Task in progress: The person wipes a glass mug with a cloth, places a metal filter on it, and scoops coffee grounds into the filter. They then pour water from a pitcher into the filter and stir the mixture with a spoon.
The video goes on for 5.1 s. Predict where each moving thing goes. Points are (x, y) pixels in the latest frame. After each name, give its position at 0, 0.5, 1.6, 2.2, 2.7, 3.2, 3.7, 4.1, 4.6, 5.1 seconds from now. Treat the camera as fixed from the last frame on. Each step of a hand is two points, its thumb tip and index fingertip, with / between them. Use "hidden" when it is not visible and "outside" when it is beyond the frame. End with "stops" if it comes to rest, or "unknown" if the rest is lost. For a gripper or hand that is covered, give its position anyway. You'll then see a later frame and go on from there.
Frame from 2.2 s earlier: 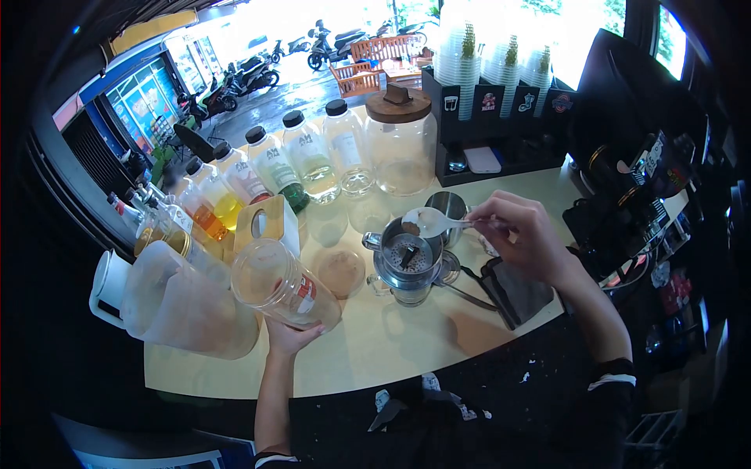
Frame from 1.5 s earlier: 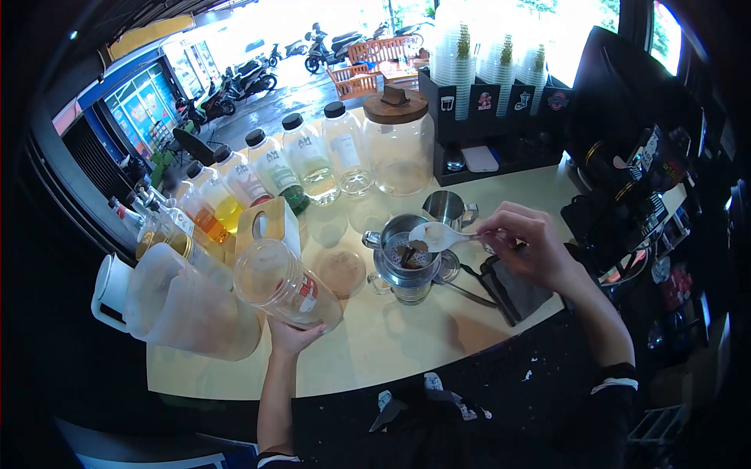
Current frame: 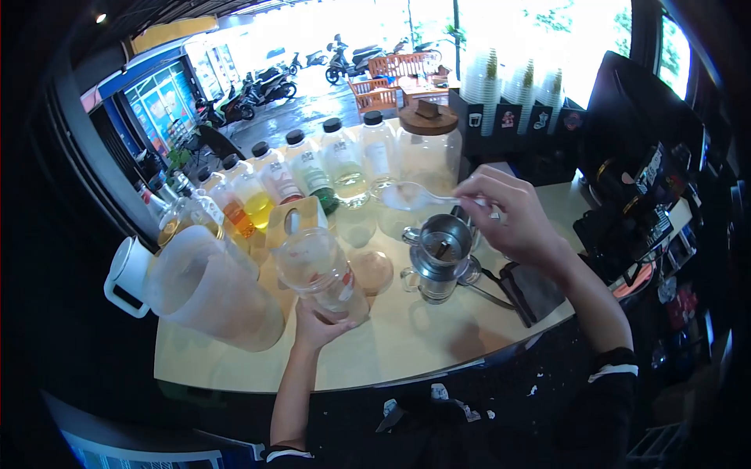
clear plastic jar with red label: (322, 276) (291, 269) (294, 261) stops
small steel pitcher: (466, 219) (466, 219) (466, 219) (474, 226) (481, 228) (487, 191) (477, 197) (473, 205) (474, 208) (478, 202)
left hand: (357, 319)/(327, 274) (329, 302)/(293, 273) (437, 273)/(398, 222) (450, 283)/(417, 231) (451, 284)/(425, 235) stops
right hand: (466, 200)/(461, 193) (291, 250)/(273, 241) (492, 217)/(492, 207) (487, 230)/(487, 233) (496, 222)/(495, 228) (502, 167)/(510, 169) (477, 175)/(488, 169) (471, 186)/(484, 177) (469, 193)/(479, 180) (473, 187)/(483, 172)

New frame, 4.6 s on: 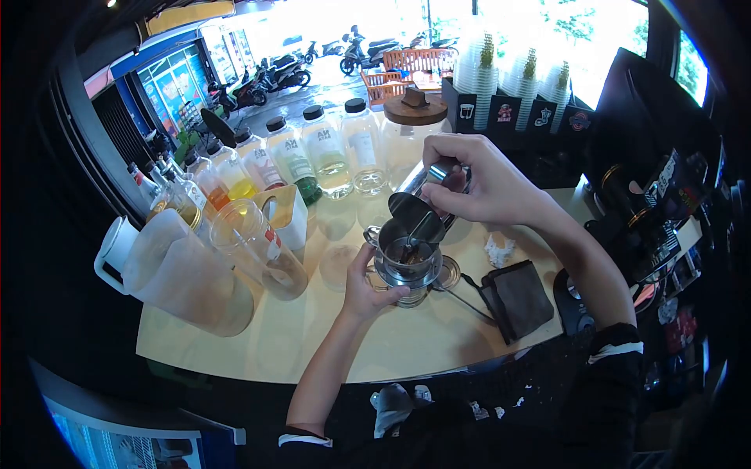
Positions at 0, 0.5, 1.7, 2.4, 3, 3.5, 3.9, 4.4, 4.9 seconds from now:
small steel pitcher: (427, 204) (433, 197) (418, 192) (424, 187) (469, 199) (453, 221) stops
long metal spoon: (467, 305) (467, 305) (467, 305) (467, 305) (467, 305) (467, 305) (467, 305) (462, 297) (535, 237)
right hand: (426, 187)/(441, 171) (433, 180)/(448, 163) (415, 175)/(431, 155) (419, 180)/(434, 163) (477, 174)/(485, 177) (475, 202)/(477, 207) (479, 226)/(481, 218) (477, 307)/(473, 305) (522, 240)/(516, 231)

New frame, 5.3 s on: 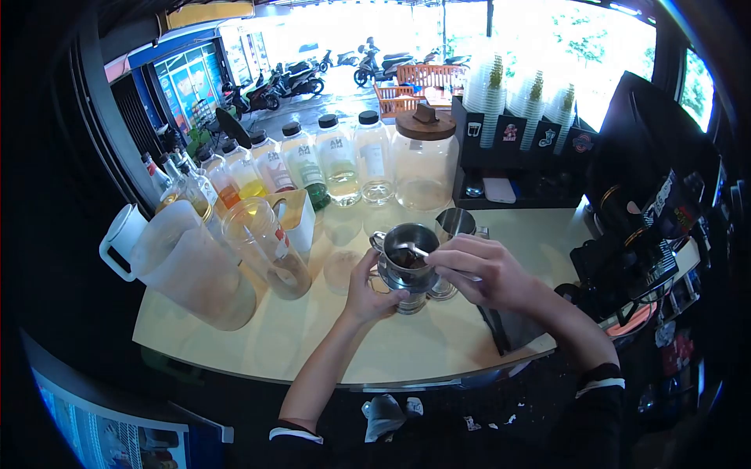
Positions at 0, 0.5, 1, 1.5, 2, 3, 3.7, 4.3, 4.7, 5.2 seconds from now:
metal coffee filter: (410, 257) (410, 257) (412, 260) (415, 262) (415, 260) (412, 246) (413, 241) (410, 245) (413, 252) (409, 257)
long metal spoon: (432, 258) (440, 251) (433, 248) (429, 258) (420, 263) (449, 252) (444, 248) (431, 255) (442, 241) (413, 223)
left hand: (411, 290)/(394, 245) (411, 290)/(396, 244) (411, 291)/(395, 247) (412, 291)/(396, 248) (412, 291)/(388, 241) (416, 274)/(413, 208) (408, 267)/(423, 205) (404, 269)/(417, 207) (410, 279)/(416, 214) (419, 260)/(420, 211)
right hand: (446, 268)/(436, 251) (447, 272)/(440, 253) (443, 280)/(434, 258) (439, 288)/(428, 265) (438, 289)/(428, 267) (454, 287)/(442, 262) (456, 284)/(441, 260) (451, 282)/(439, 259) (453, 260)/(449, 243) (425, 245)/(423, 230)

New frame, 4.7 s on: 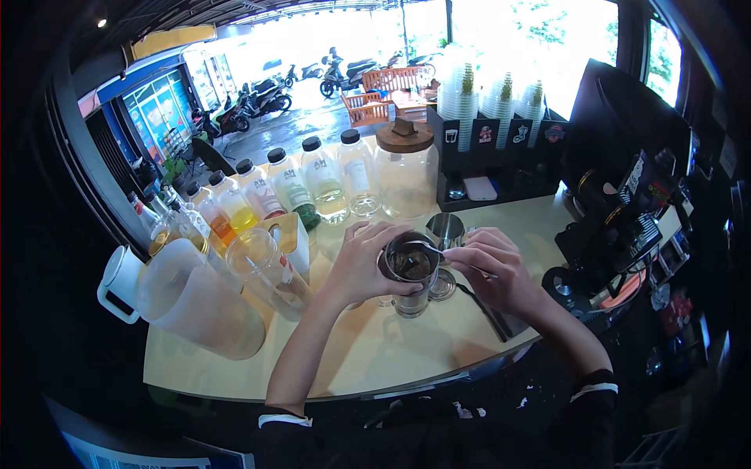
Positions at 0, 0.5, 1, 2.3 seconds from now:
small steel pitcher: (446, 231) (446, 231) (446, 231) (477, 242)
long metal spoon: (446, 253) (417, 241) (389, 229) (396, 299)
left hand: (414, 286)/(411, 227) (421, 269)/(416, 225) (401, 237)/(403, 224) (410, 291)/(410, 274)
right hand: (452, 265)/(448, 251) (427, 256)/(424, 243) (468, 219)/(470, 218) (496, 224)/(495, 234)

